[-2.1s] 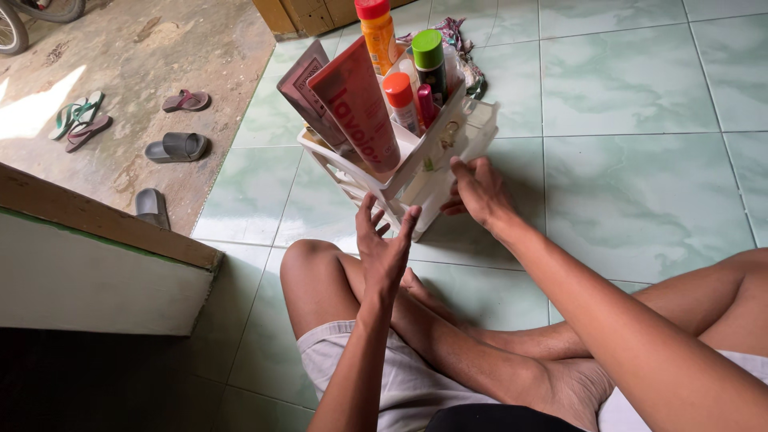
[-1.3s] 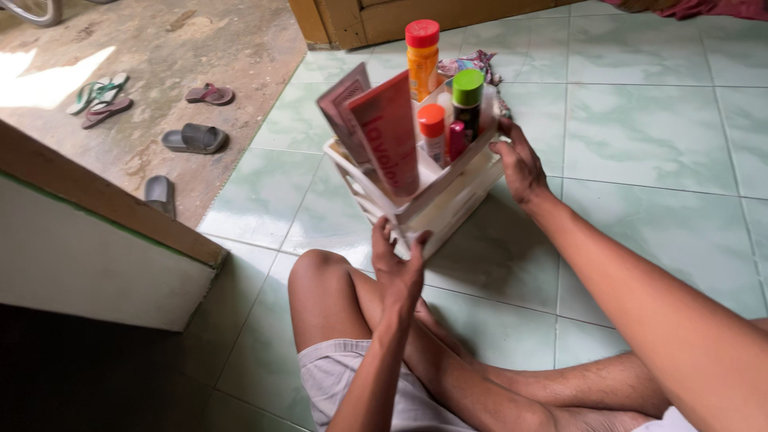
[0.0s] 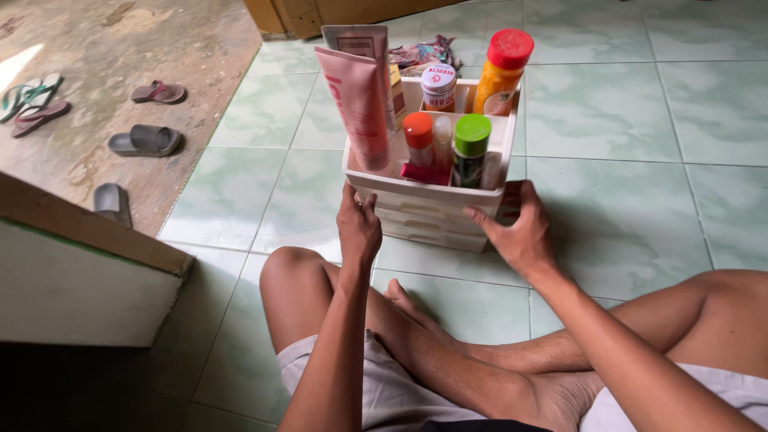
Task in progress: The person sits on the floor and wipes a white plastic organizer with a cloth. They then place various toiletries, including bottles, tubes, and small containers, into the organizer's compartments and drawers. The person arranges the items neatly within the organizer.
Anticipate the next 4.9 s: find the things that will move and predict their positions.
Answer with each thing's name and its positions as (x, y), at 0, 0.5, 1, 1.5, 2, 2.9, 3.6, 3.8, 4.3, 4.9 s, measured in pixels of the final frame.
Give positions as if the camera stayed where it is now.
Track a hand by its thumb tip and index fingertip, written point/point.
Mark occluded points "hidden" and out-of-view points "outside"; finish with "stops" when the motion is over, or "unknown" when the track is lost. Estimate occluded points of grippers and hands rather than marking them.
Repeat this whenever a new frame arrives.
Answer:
translucent plastic drawer: (422, 208) (469, 214) stops
small magenta lipstick tube: (424, 174) (424, 175) (424, 175) (424, 175) (424, 175) (436, 168) (444, 169) (443, 169) (446, 169) (438, 172)
small peach tube with blue end: hidden hidden hidden hidden hidden (484, 110) (502, 135) (501, 130) (504, 127) (498, 130)
left hand: (367, 202)/(354, 175) (372, 191)/(356, 186) (411, 183)/(403, 176) (408, 185)/(399, 178) (422, 177)/(395, 163) (443, 180)/(426, 164) (452, 180)/(433, 165) (451, 180)/(432, 166) (448, 182)/(435, 171) (351, 178)/(331, 162)
right hand: (470, 212)/(501, 194) (514, 122)/(497, 112) (485, 147)/(479, 140) (485, 149)/(476, 137) (488, 150)/(473, 139) (492, 134)/(498, 107) (496, 147)/(513, 124) (497, 142)/(515, 116) (504, 138)/(532, 106) (479, 222)/(506, 186)

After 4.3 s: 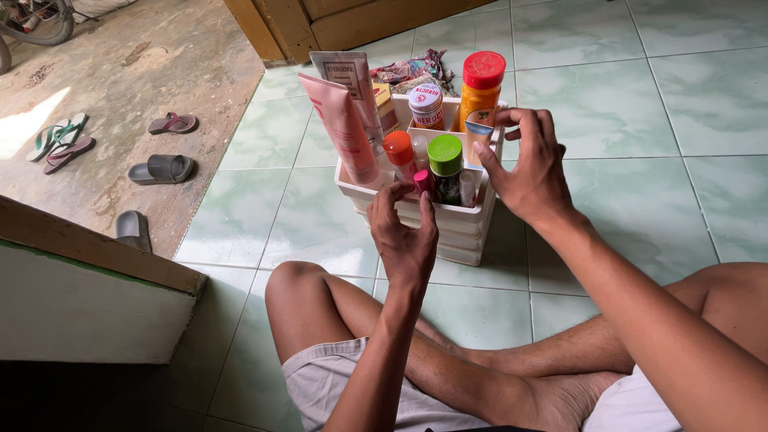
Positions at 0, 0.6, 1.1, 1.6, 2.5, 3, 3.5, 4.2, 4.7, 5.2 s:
white plastic drawer organizer: (427, 192) (427, 192) (425, 178) (437, 167) (441, 164) (441, 162) (441, 162) (439, 158) (441, 161) (443, 163)
translucent plastic drawer: (444, 224) (444, 224) (425, 209) (443, 198) stops
small magenta lipstick tube: (424, 182) (419, 186) (437, 169) (457, 155) (462, 151) stops
small peach tube with blue end: (476, 140) (471, 143) (480, 125) (487, 98) (492, 95) (493, 95) (489, 96) (495, 91) stops
left hand: (425, 195)/(412, 185) (339, 196)/(320, 182) (355, 185)/(345, 177) (376, 182)/(362, 181) (379, 179)/(366, 178) (376, 170)/(364, 176) (376, 171)/(363, 171) (379, 173)/(368, 179) (379, 173)/(369, 179) (380, 179)/(372, 179)
right hand: (477, 151)/(501, 120) (460, 231)/(484, 196) (485, 194)/(495, 174) (506, 174)/(510, 151) (523, 159)/(522, 140) (508, 98)/(514, 80) (500, 94)/(498, 83) (516, 182)/(521, 154) (507, 175)/(517, 160) (519, 192)/(525, 172)

